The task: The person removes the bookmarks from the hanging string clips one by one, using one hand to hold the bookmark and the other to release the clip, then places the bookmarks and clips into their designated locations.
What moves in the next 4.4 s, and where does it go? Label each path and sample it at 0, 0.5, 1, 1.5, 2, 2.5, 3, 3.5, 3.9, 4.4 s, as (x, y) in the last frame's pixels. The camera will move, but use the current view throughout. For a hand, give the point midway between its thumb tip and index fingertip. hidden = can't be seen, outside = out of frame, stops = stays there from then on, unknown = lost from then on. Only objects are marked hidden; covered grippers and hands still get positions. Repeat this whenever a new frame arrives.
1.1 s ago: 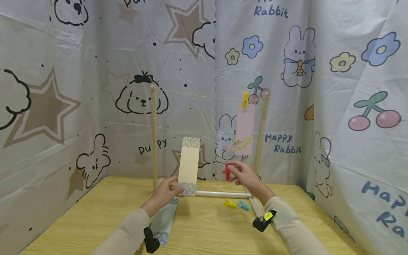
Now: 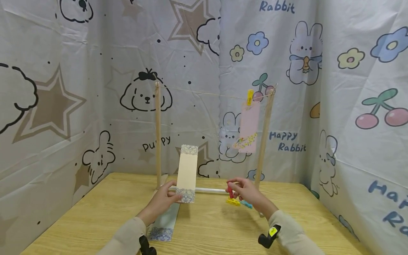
cream bookmark with patterned ends: (187, 174) (184, 180) (178, 182) (174, 187) (171, 198) (170, 215) (169, 217) stops
red clothespin: (230, 190) (233, 204) (234, 207) (235, 211) (232, 203) stops
left hand: (182, 188) (178, 193) (173, 196) (168, 201) (164, 209) (163, 219) (161, 221) (161, 222) stops
right hand: (226, 182) (225, 193) (227, 198) (227, 200) stops

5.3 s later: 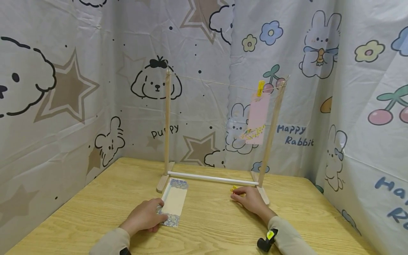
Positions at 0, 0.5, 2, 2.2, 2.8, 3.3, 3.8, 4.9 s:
left hand: (167, 209) (167, 210) (168, 210) (168, 210) (167, 210) (167, 210) (167, 206) (166, 193)

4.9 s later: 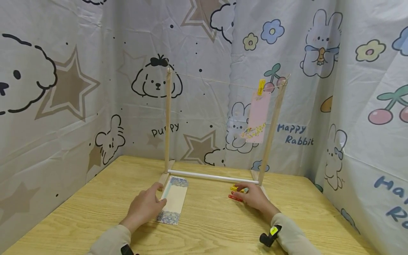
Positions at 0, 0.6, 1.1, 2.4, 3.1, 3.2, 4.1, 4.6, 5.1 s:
left hand: (166, 191) (166, 189) (167, 189) (167, 187) (190, 175) (193, 171) (216, 151) (224, 145) (233, 140)
right hand: (233, 187) (236, 183) (239, 179) (254, 167) (263, 154) (264, 152) (267, 123) (269, 108) (270, 95)

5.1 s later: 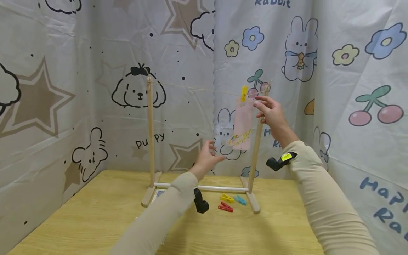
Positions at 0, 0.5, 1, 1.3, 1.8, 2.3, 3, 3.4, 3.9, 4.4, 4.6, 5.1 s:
left hand: (219, 147) (224, 144) (231, 144) (232, 144) (234, 143) (232, 144) (230, 144) (229, 143) (228, 141) (229, 141) (228, 141) (225, 140)
right hand: (253, 101) (250, 95) (250, 85) (250, 83) (245, 83) (244, 89) (245, 92) (247, 91) (248, 91) (252, 89) stops

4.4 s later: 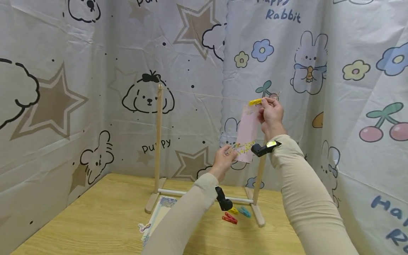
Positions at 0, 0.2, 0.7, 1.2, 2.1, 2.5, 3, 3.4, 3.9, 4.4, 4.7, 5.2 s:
pink floral bookmark: (247, 133) (246, 133) (243, 133) (241, 134) (232, 136) (226, 137) (221, 139) (214, 142) (211, 150) (204, 153) (202, 153) (201, 150)
yellow clothespin: (256, 102) (256, 101) (257, 103) (256, 106) (252, 113) (253, 122) (251, 129) (250, 133) (246, 142) (243, 149) stops
left hand: (236, 149) (236, 149) (232, 148) (230, 148) (221, 152) (215, 154) (211, 156) (205, 159) (200, 167) (194, 168) (191, 168) (191, 166)
right hand: (261, 99) (262, 99) (262, 101) (260, 101) (255, 106) (254, 116) (250, 121) (249, 126) (246, 134) (242, 141) stops

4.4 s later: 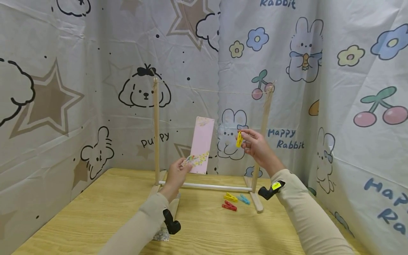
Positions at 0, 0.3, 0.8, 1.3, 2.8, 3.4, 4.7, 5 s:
pink floral bookmark: (201, 145) (199, 145) (198, 142) (198, 141) (181, 162) (177, 169) (168, 197) (167, 203)
yellow clothespin: (239, 140) (240, 141) (242, 139) (241, 138) (240, 162) (243, 181) (247, 204) (245, 206)
left hand: (192, 160) (190, 160) (189, 159) (188, 157) (171, 177) (166, 184) (157, 211) (157, 212)
right hand: (238, 132) (239, 132) (240, 131) (240, 130) (236, 154) (238, 173) (240, 196) (240, 198)

